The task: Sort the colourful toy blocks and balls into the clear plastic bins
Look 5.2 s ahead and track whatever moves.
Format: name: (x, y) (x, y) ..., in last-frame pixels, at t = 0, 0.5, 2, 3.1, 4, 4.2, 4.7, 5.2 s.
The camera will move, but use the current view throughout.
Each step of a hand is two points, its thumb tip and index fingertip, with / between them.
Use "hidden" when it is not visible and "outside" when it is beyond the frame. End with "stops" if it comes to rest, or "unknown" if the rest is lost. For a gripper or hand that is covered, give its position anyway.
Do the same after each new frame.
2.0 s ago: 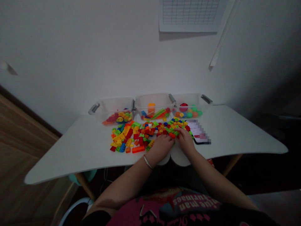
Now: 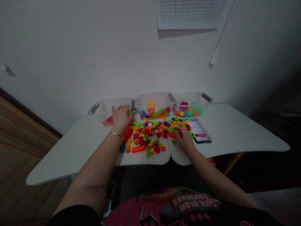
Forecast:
left hand: (130, 114)/(130, 106) (155, 128)/(156, 120) (156, 124)/(158, 117) (124, 109)/(124, 110) (132, 112)/(125, 105) (142, 115)/(143, 112) (153, 124)/(155, 122) (159, 130)/(159, 130)

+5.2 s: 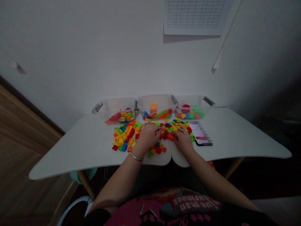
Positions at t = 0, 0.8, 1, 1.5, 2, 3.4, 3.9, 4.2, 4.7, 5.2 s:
green round toy piece: hidden (173, 133) (170, 133) (130, 106) hidden hidden hidden hidden hidden hidden
green round toy piece: hidden hidden hidden hidden hidden hidden hidden hidden (164, 131) (159, 127)
left hand: (161, 131)/(162, 131) (174, 136)/(173, 134) (170, 134)/(170, 132) (130, 106)/(128, 105) (128, 108)/(129, 107) (130, 110)/(131, 108) (131, 112)/(131, 108) (132, 114)/(130, 105) (163, 132)/(165, 126) (160, 130)/(159, 118)
right hand: (175, 137)/(172, 135) (174, 137)/(173, 135) (171, 137)/(171, 133) (170, 137)/(169, 134) (171, 137)/(170, 134) (169, 138)/(169, 130) (170, 131)/(169, 129) (170, 129)/(169, 128) (166, 132)/(164, 132) (172, 132)/(170, 130)

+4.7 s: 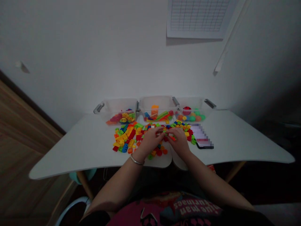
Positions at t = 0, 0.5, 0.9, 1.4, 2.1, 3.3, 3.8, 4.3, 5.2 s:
green round toy piece: (165, 132) (160, 128) (130, 106) (131, 111) hidden hidden hidden hidden hidden
left hand: (165, 133)/(167, 128) (162, 132)/(161, 120) (131, 108)/(131, 103) (129, 110)/(129, 110) (134, 118)/(131, 111) (151, 145)/(153, 134) (152, 145)/(155, 131) (151, 149)/(154, 137) (152, 145)/(155, 140)
right hand: (167, 134)/(165, 134) (173, 134)/(171, 132) (177, 134)/(174, 132) (178, 134)/(176, 132) (178, 135)/(175, 133) (151, 148)/(151, 133) (155, 141)/(154, 131) (166, 145)/(164, 139) (165, 146)/(164, 143)

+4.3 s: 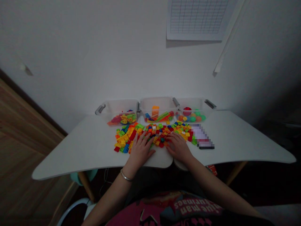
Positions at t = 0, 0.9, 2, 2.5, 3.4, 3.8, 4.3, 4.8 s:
small dark red toy piece: hidden hidden (146, 129) (127, 108) hidden hidden hidden hidden
left hand: (152, 149)/(155, 138) (153, 146)/(156, 140) (145, 130)/(145, 127) (128, 108)/(130, 106) (137, 117)/(134, 108) (154, 137)/(155, 131) (163, 148)/(165, 144) (165, 145)/(165, 144)
right hand: (167, 145)/(165, 139) (166, 146)/(165, 143) (168, 146)/(166, 145) (168, 146)/(165, 146) (167, 145)/(165, 144) (166, 145)/(165, 144) (168, 145)/(167, 143) (168, 147)/(166, 146)

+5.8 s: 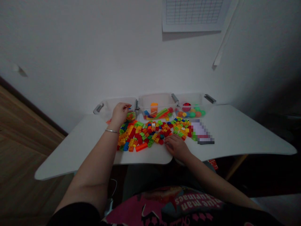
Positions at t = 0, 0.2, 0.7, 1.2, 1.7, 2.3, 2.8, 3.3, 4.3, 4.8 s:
red round toy piece: hidden hidden hidden (164, 143) (165, 143) (165, 143) (146, 126) (120, 107) hidden hidden
left hand: (127, 108)/(131, 107) (131, 110)/(134, 109) (134, 112)/(134, 107) (145, 119)/(145, 112) (161, 142)/(162, 142) (164, 144)/(164, 143) (146, 127)/(144, 124) (119, 110)/(120, 106) (132, 115)/(132, 107) (150, 131)/(152, 123)
right hand: (166, 144)/(164, 144) (166, 144)/(164, 144) (166, 145)/(163, 143) (166, 144)/(163, 144) (165, 144)/(164, 144) (165, 145)/(165, 145) (165, 149)/(160, 140) (165, 146)/(161, 138) (166, 146)/(161, 138) (164, 148)/(160, 136)

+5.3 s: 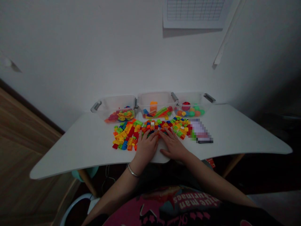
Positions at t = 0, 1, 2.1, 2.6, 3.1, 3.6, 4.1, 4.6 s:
yellow round toy piece: hidden hidden (131, 113) (121, 107) hidden hidden hidden hidden
left hand: (157, 142)/(160, 135) (158, 141)/(160, 133) (131, 114)/(133, 115) (120, 108)/(119, 111) (121, 109)/(122, 109) (131, 114)/(132, 110) (150, 143)/(150, 146) (152, 144)/(155, 142)
right hand: (161, 150)/(158, 132) (166, 143)/(161, 138) (168, 139)/(165, 135) (168, 139)/(164, 136) stops

